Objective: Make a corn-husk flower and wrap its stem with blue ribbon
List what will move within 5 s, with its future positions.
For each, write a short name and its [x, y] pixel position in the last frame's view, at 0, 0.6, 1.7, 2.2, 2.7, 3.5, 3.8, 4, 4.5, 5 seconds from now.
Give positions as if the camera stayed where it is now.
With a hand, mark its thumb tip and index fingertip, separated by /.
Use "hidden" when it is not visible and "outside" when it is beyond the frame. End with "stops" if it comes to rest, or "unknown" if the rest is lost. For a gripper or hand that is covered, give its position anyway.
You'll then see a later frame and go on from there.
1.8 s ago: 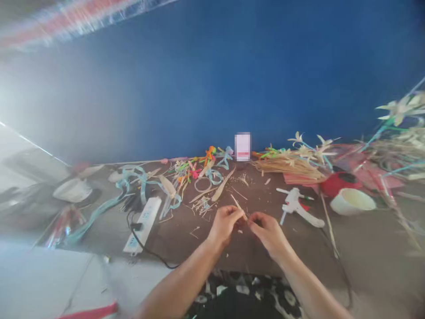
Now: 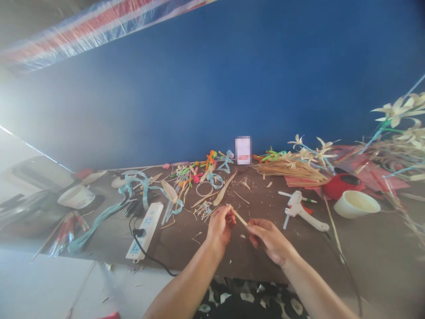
pale corn-husk strip: [240, 218] [242, 211] [231, 211] [231, 211] [230, 209] [230, 208] [231, 208] [232, 208] [235, 207] [239, 206]
black-handled scissors: hidden hidden [264, 245] [258, 250] [258, 245] [260, 245] [261, 245] [261, 245] [273, 244] [280, 247]
left hand: [229, 206]/[231, 209] [246, 219]/[247, 221] [233, 212]/[234, 216] [234, 211]/[235, 217] [235, 210]/[236, 215] [236, 210]/[237, 215] [238, 210]/[238, 215] [239, 211]/[238, 215] [241, 212]/[240, 214] [244, 212]/[242, 214]
right hand: [249, 226]/[251, 233] [250, 225]/[253, 232] [267, 253]/[268, 261] [258, 256]/[261, 258] [258, 251]/[264, 259] [259, 251]/[266, 258] [260, 252]/[265, 258] [260, 252]/[266, 258] [282, 252]/[278, 256] [286, 254]/[289, 258]

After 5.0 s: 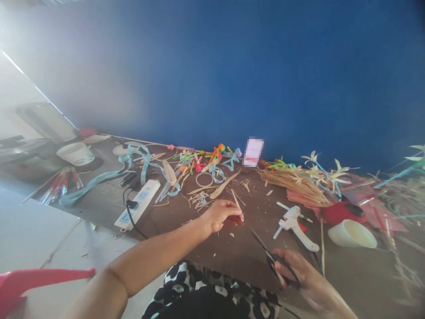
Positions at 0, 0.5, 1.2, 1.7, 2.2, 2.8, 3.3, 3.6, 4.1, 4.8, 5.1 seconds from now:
black-handled scissors: [270, 254] [267, 252] [268, 265] [268, 253] [270, 255] [269, 255] [267, 254] [266, 253] [266, 251] [262, 248] [258, 240]
left hand: [243, 212]/[239, 213] [244, 214]/[240, 214] [241, 214]/[237, 215] [240, 210]/[239, 212] [240, 213]/[241, 214] [242, 213]/[241, 215] [246, 221]/[245, 223] [247, 221]/[245, 224] [248, 221]/[246, 224] [247, 223]/[245, 226] [249, 226]/[247, 228]
right hand: [275, 263]/[275, 267] [275, 263]/[277, 264] [274, 278]/[280, 278] [282, 269]/[271, 264] [285, 271]/[272, 266] [284, 271]/[272, 265] [280, 268]/[269, 263] [279, 268]/[268, 260] [277, 266]/[265, 261] [271, 258]/[261, 257] [267, 248]/[258, 252]

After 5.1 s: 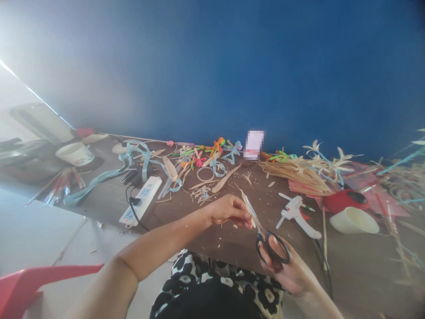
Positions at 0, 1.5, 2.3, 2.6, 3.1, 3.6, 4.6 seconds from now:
pale corn-husk strip: [246, 203] [240, 210] [241, 215] [240, 216] [235, 203] [243, 205] [244, 212]
black-handled scissors: [262, 230] [267, 239] [265, 239] [265, 239] [253, 230] [256, 233] [256, 233]
left hand: [252, 217]/[250, 219] [237, 220]/[237, 220] [237, 225]/[235, 225] [236, 226]/[235, 225] [236, 202]/[236, 203] [244, 203]/[243, 204] [242, 214]/[241, 215]
right hand: [270, 237]/[262, 242] [273, 249]/[273, 250] [271, 249]/[277, 250] [271, 250]/[277, 250] [262, 241]/[266, 239] [252, 213]/[252, 210] [253, 215]/[246, 213]

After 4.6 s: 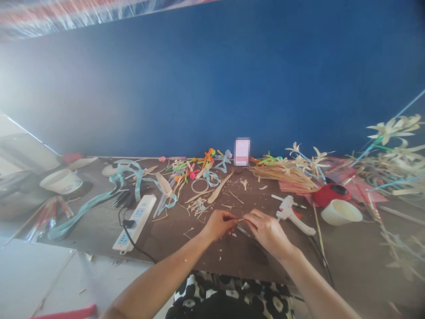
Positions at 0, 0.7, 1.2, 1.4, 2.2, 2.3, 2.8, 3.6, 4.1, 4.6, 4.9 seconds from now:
pale corn-husk strip: [240, 220] [246, 220] [244, 217] [244, 217] [246, 214] [246, 213] [250, 215] [240, 219] [239, 220] [239, 219] [235, 214]
thin wooden stick: [319, 230] [319, 230] [319, 230] [319, 230] [319, 225] [319, 226] [263, 212] [233, 205] [234, 204] [238, 200] [263, 188]
left hand: [239, 222]/[238, 223] [246, 223]/[246, 226] [241, 218]/[243, 220] [241, 218]/[242, 219] [240, 213]/[239, 213] [240, 213]/[239, 213] [242, 217]/[240, 217] [237, 220]/[237, 221] [238, 217]/[234, 219] [237, 218]/[233, 219] [229, 215]/[225, 215]
right hand: [249, 221]/[242, 220] [255, 220]/[246, 215] [251, 215]/[250, 214] [251, 216]/[249, 214] [318, 233]/[324, 238] [320, 237]/[324, 244] [280, 238]/[278, 241] [241, 220]/[241, 233] [242, 219]/[244, 230] [248, 218]/[250, 229] [266, 207]/[264, 216]

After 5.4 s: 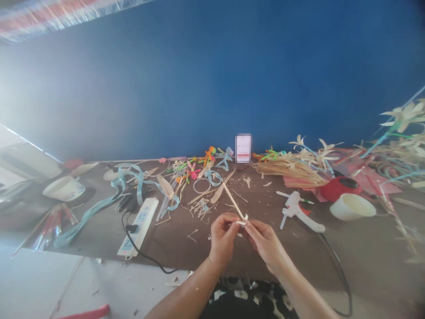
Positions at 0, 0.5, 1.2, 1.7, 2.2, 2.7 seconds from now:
pale corn-husk strip: [242, 221] [240, 217] [235, 210] [240, 217] [244, 219] [244, 214]
thin wooden stick: [235, 206] [267, 191] [263, 182] [243, 191] [251, 189] [231, 210]
right hand: [245, 223]/[245, 234] [265, 210]/[262, 219] [267, 199]/[266, 190] [244, 211]/[245, 215] [246, 210]/[249, 213] [248, 220]/[248, 233]

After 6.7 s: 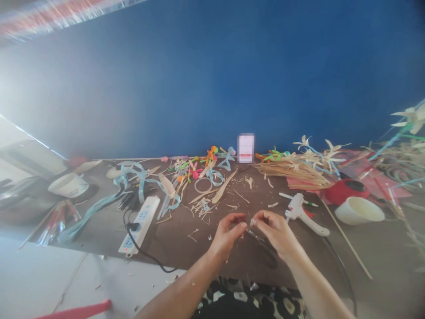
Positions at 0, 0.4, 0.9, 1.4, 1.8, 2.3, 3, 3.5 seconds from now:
pale corn-husk strip: [250, 223] [239, 220] [239, 224] [246, 227] [247, 228] [249, 228] [249, 229] [243, 232]
black-handled scissors: [262, 241] [261, 240] [271, 249] [265, 251] [265, 252] [266, 252] [269, 252] [273, 255]
left hand: [247, 226]/[246, 218] [243, 223]/[242, 227] [240, 221]/[240, 222] [248, 226]/[245, 225] [249, 227]/[246, 226] [250, 227]/[247, 226] [249, 232]/[249, 229] [245, 230]/[245, 231]
right hand: [254, 219]/[255, 224] [268, 242]/[267, 237] [277, 259]/[275, 258] [267, 258]/[270, 266] [266, 258]/[270, 265] [267, 258]/[271, 266] [273, 256]/[272, 263] [276, 264]/[284, 268]

